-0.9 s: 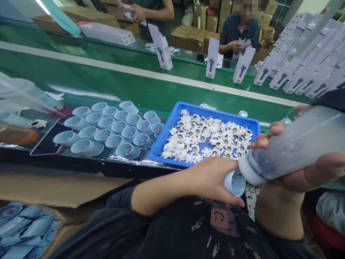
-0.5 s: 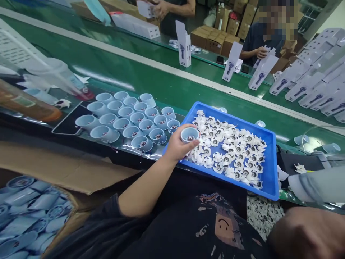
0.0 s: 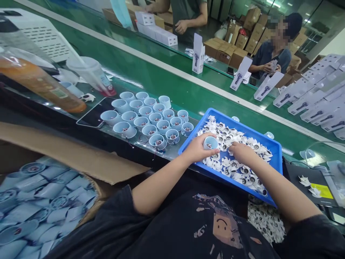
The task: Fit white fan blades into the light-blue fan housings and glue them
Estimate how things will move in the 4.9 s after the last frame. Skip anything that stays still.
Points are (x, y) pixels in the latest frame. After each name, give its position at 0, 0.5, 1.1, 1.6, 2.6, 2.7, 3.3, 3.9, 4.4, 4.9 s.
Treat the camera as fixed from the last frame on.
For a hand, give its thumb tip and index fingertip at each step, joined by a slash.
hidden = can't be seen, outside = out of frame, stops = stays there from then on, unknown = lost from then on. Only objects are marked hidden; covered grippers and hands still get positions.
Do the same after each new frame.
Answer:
translucent glue bottle: (337, 180) (337, 180) hidden hidden outside outside outside (332, 198) (316, 177) (316, 177)
light-blue fan housing: (211, 145) (207, 142) (224, 169) (206, 113) hidden hidden hidden hidden hidden hidden
light-blue fan housing: (187, 129) (187, 129) (187, 129) (186, 125) (185, 116) (197, 117) (264, 201) (244, 183) (201, 138) (199, 136)
white fan blade: hidden (233, 155) (229, 168) (209, 112) hidden hidden hidden hidden hidden hidden
left hand: (219, 152)/(216, 139) (216, 150)/(211, 135) (226, 173)/(234, 162) (212, 120)/(209, 106) (187, 123)/(184, 110) (198, 124)/(192, 107) (270, 215)/(268, 196) (247, 199)/(252, 171) (210, 139)/(202, 130) (206, 141)/(198, 126)
right hand: (229, 155)/(230, 152) (229, 154)/(227, 152) (224, 169)/(221, 171) (257, 195)/(249, 191) outside outside outside outside (218, 151)/(221, 151) (214, 144)/(217, 144)

